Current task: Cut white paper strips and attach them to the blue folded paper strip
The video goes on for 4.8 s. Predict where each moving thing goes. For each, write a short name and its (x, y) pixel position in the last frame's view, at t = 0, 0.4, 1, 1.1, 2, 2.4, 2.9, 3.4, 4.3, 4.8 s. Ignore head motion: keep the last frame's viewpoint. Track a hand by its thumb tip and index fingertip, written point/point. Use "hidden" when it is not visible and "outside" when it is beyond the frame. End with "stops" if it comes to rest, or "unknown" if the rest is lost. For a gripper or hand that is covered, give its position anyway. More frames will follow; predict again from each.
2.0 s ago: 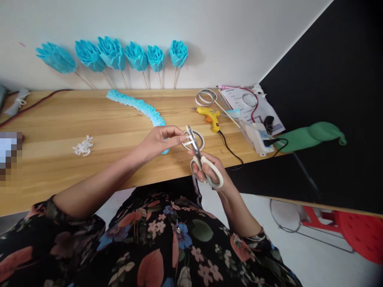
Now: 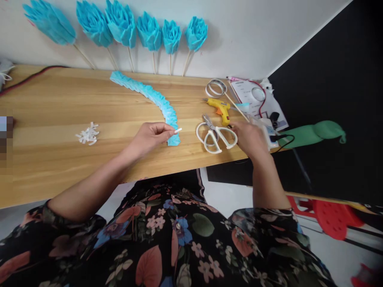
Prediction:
short white tape strip: (178, 131) (181, 135) (183, 145) (181, 145) (173, 144) (176, 144) (175, 144) (176, 144) (171, 142) hidden
right hand: (229, 126)/(225, 128) (183, 135)/(183, 137) (187, 145)/(188, 149) (185, 147)/(185, 150) (178, 144)/(178, 148) (181, 143)/(179, 147) (181, 148)/(173, 146) (191, 148)/(179, 145) (175, 140)/(179, 144) (164, 144)/(169, 131)

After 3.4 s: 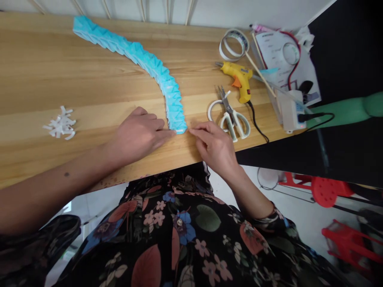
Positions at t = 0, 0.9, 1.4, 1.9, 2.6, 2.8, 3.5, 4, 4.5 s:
blue folded paper strip: (148, 63) (144, 63) (139, 61) (139, 60) (141, 61) (141, 61) (141, 63) stops
short white tape strip: (180, 131) (175, 130) hidden hidden (168, 133) stops
left hand: (170, 135)/(168, 135) (170, 133)/(162, 103) (172, 139)/(166, 101) (170, 140)/(167, 102) (170, 136)/(164, 94) (173, 137)/(166, 96) (171, 134)/(161, 92) (173, 140)/(170, 98) (170, 134)/(162, 94)
right hand: (200, 136)/(185, 132) (180, 128)/(186, 133) (167, 134)/(171, 115) (165, 135)/(167, 113) (167, 134)/(167, 109) (162, 134)/(164, 108) (164, 134)/(167, 102) (161, 136)/(164, 106) (167, 135)/(168, 107)

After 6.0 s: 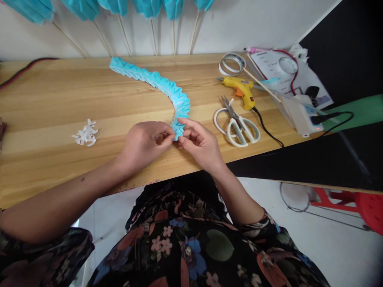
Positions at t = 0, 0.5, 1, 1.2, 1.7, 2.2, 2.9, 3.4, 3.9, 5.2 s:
short white tape strip: (231, 102) (231, 102) (231, 102) (231, 102) (231, 102) (231, 102) (231, 102) (231, 102) hidden (207, 146)
left hand: (171, 136)/(170, 141) (176, 138)/(172, 142) (172, 138)/(171, 141) (168, 136)/(168, 139) (174, 137)/(171, 140) (168, 134)/(167, 136) (82, 135)/(77, 140) unknown
right hand: (178, 139)/(174, 121) (178, 138)/(175, 120) (177, 139)/(173, 121) (179, 137)/(175, 120) (178, 137)/(175, 121) (180, 135)/(177, 119) (185, 133)/(180, 117) (238, 113)/(229, 105) (237, 96)/(229, 97) (211, 153)/(200, 156)

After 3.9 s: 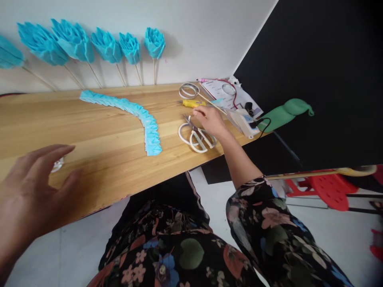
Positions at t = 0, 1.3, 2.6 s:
short white tape strip: hidden (168, 155) (163, 173)
left hand: (80, 166)/(79, 146) (168, 159)/(163, 170) (156, 171)/(158, 177)
right hand: (194, 113)/(189, 115) (171, 160)/(162, 164) (170, 170)/(171, 176)

